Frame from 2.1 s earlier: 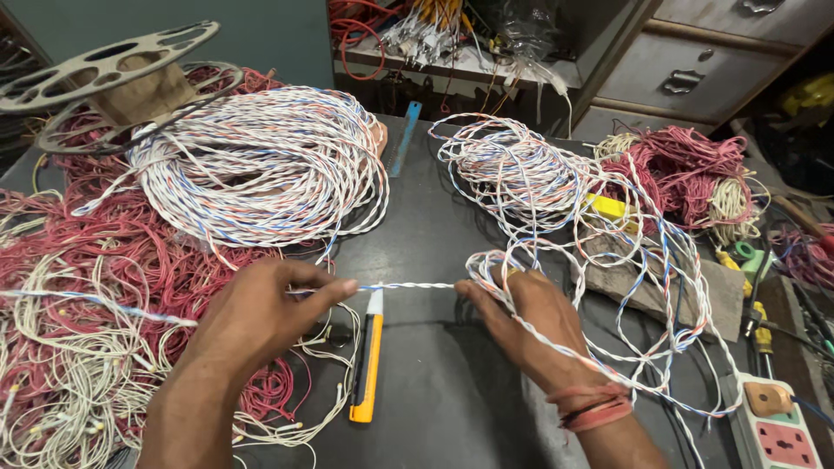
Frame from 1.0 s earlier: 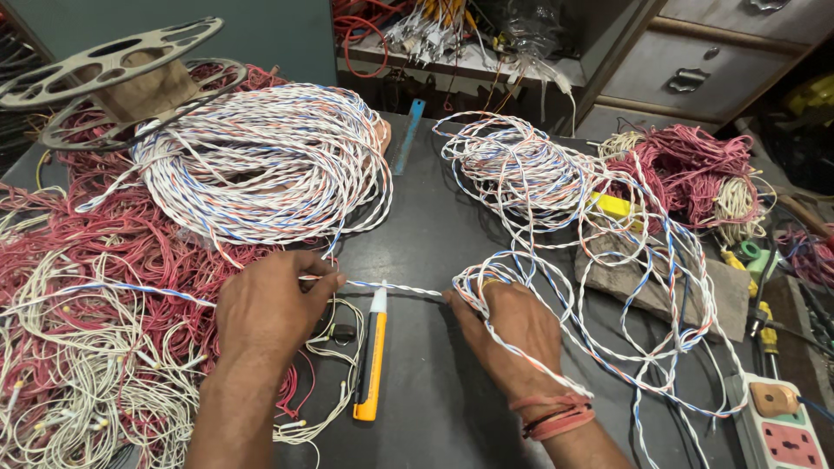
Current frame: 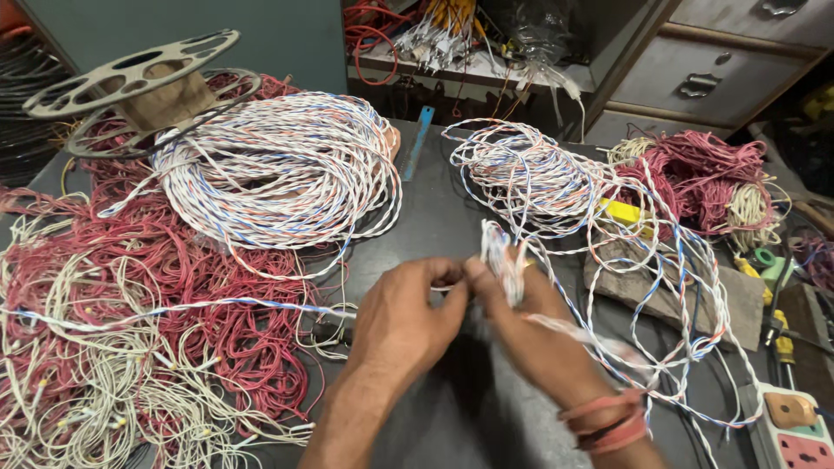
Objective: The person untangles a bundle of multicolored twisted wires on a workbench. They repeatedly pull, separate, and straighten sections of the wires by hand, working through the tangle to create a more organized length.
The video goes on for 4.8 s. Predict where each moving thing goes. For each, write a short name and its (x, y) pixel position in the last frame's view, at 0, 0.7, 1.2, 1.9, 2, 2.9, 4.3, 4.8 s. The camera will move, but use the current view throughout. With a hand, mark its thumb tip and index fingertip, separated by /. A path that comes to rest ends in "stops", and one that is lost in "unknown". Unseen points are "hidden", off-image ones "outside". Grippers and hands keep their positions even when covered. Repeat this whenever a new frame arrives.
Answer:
white twisted wire with blue and orange stripes: (502, 261) (602, 260) (562, 258) (580, 252) (530, 259) (513, 278) (492, 283) (506, 279)
left hand: (462, 284)/(453, 279) (305, 286)/(270, 304) (363, 270)/(338, 278) (393, 274)/(367, 277) (435, 278)/(409, 285) (347, 290)/(330, 285) (333, 287)/(317, 279) (347, 289)/(337, 280)
right hand: (481, 273)/(480, 273) (572, 251)/(578, 271) (522, 243)/(540, 266) (537, 242)/(541, 254) (487, 258)/(485, 264) (482, 291)/(511, 279) (466, 296)/(491, 301) (482, 290)/(508, 292)

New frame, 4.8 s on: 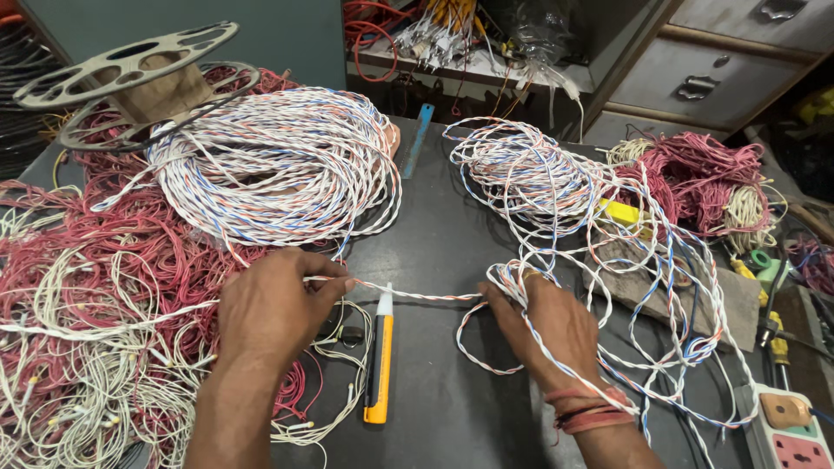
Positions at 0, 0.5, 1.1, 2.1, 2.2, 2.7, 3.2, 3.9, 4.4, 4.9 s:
left hand: (351, 285)/(340, 276) (366, 291)/(358, 285) (354, 290)/(346, 284) (355, 289)/(348, 281) (352, 288)/(343, 279) (351, 287)/(343, 278) (369, 289)/(361, 283) (363, 291)/(360, 286) (357, 288)/(349, 280) (345, 290)/(339, 278)
right hand: (486, 289)/(512, 291) (501, 289)/(528, 291) (491, 291)/(511, 288) (493, 290)/(517, 291) (488, 292)/(514, 291) (489, 285)/(515, 282) (502, 284)/(528, 286) (503, 286)/(529, 287) (493, 286)/(517, 284) (486, 288)/(510, 285)

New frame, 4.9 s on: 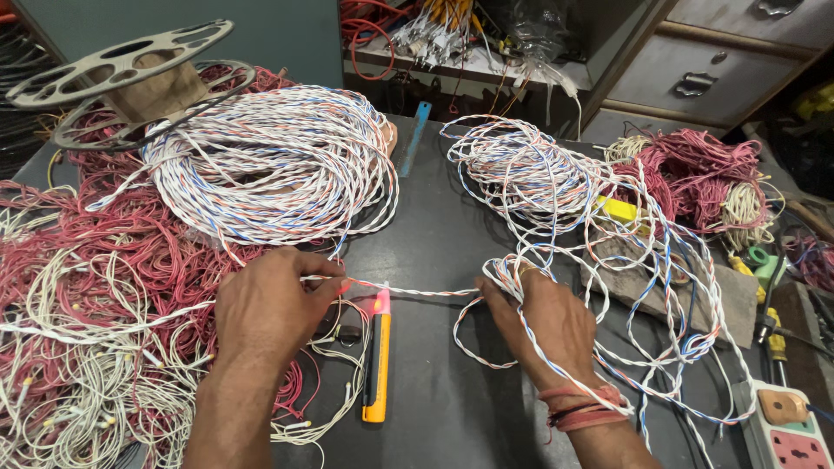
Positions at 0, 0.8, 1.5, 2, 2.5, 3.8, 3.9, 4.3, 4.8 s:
white twisted wire with blue and orange stripes: (507, 274) (524, 270) (535, 268) (536, 267) (492, 261) (538, 267) (537, 267) (522, 273) (499, 279)
left hand: (342, 287)/(336, 275) (365, 286)/(356, 282) (381, 288)/(368, 286) (380, 289)/(367, 287) (454, 281)/(440, 276) (348, 280)/(332, 276) (347, 280)/(332, 275) (324, 274)/(312, 269) (299, 269)/(281, 264)
right hand: (483, 285)/(507, 281) (500, 281)/(525, 281) (511, 275)/(535, 278) (511, 275)/(537, 274) (471, 275)/(471, 264) (519, 275)/(543, 270) (518, 281)/(540, 273) (501, 281)/(528, 280) (473, 291)/(492, 281)

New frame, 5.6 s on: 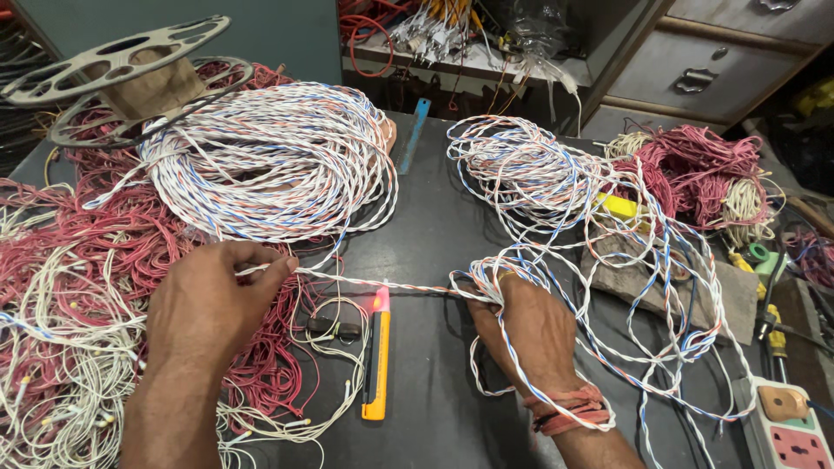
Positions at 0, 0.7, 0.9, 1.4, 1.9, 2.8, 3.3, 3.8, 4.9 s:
white twisted wire with blue and orange stripes: (490, 278) (483, 258) (491, 260) (537, 260) (529, 268) (481, 267) (502, 282) stops
left hand: (291, 266)/(272, 261) (457, 268)/(443, 264) (453, 266)/(429, 280) (316, 279)/(290, 280) (339, 281)/(320, 281) (454, 284)/(432, 285) (366, 291)/(343, 291) (356, 278)/(338, 271) (364, 280)/(348, 275)
right hand: (467, 295)/(489, 292) (473, 282)/(470, 254) (471, 285)/(469, 258) (506, 275)/(529, 266) (506, 284)/(532, 270) (463, 301)/(470, 265) (481, 304)/(492, 278) (484, 310)/(512, 300) (489, 311)/(519, 297)

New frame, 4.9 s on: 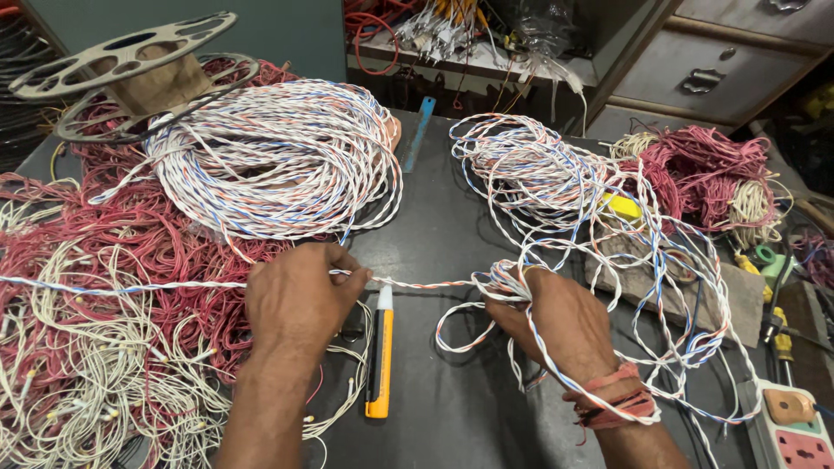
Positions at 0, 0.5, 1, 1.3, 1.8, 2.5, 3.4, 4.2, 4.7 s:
white twisted wire with blue and orange stripes: (508, 280) (483, 284) (516, 278) (516, 280) (510, 281) (480, 280) (613, 261) (466, 278) (475, 277)
left hand: (367, 275)/(351, 269) (335, 274)/(315, 268) (377, 278)/(359, 275) (379, 280)/(360, 275) (367, 277)/(349, 271) (337, 273)/(317, 267) (357, 280)/(335, 282) (433, 286)/(426, 282) (376, 276)/(356, 273)
right hand: (491, 307)/(521, 294) (462, 305)/(478, 292) (503, 300)/(530, 296) (504, 301)/(533, 297) (491, 303)/(518, 295) (463, 308)/(472, 287) (596, 272)/(604, 266) (466, 301)/(463, 286) (453, 300)/(477, 301)

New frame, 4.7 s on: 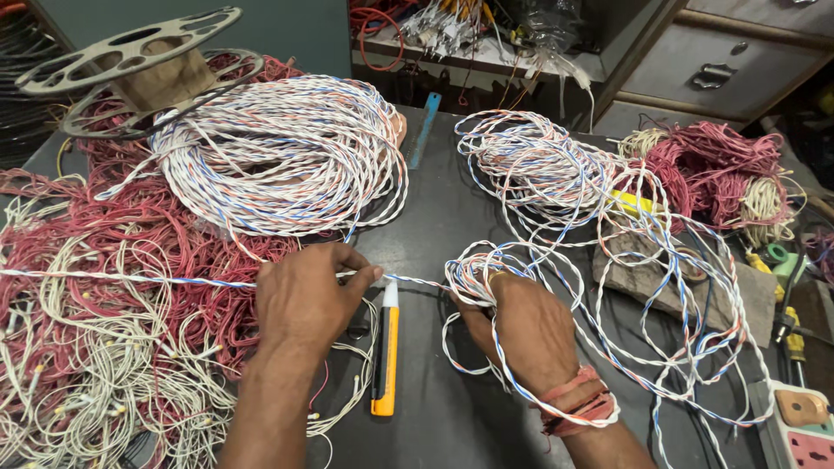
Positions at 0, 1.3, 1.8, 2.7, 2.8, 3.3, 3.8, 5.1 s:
white twisted wire with blue and orange stripes: (478, 274) (518, 273) (529, 272) (587, 251) (587, 244) (508, 247) (718, 69) (554, 172)
left hand: (379, 272)/(359, 269) (363, 278)/(357, 277) (367, 280)/(356, 278) (387, 279)/(368, 278) (421, 284)/(406, 276) (486, 271)/(483, 274) (414, 230)/(401, 233) (395, 272)/(384, 263)
right hand: (456, 296)/(480, 298) (500, 298)/(537, 298) (514, 296)/(552, 299) (559, 253)/(576, 252) (564, 241)/(566, 242) (501, 272)/(490, 259) (740, 52)/(714, 58) (570, 275)/(607, 299)

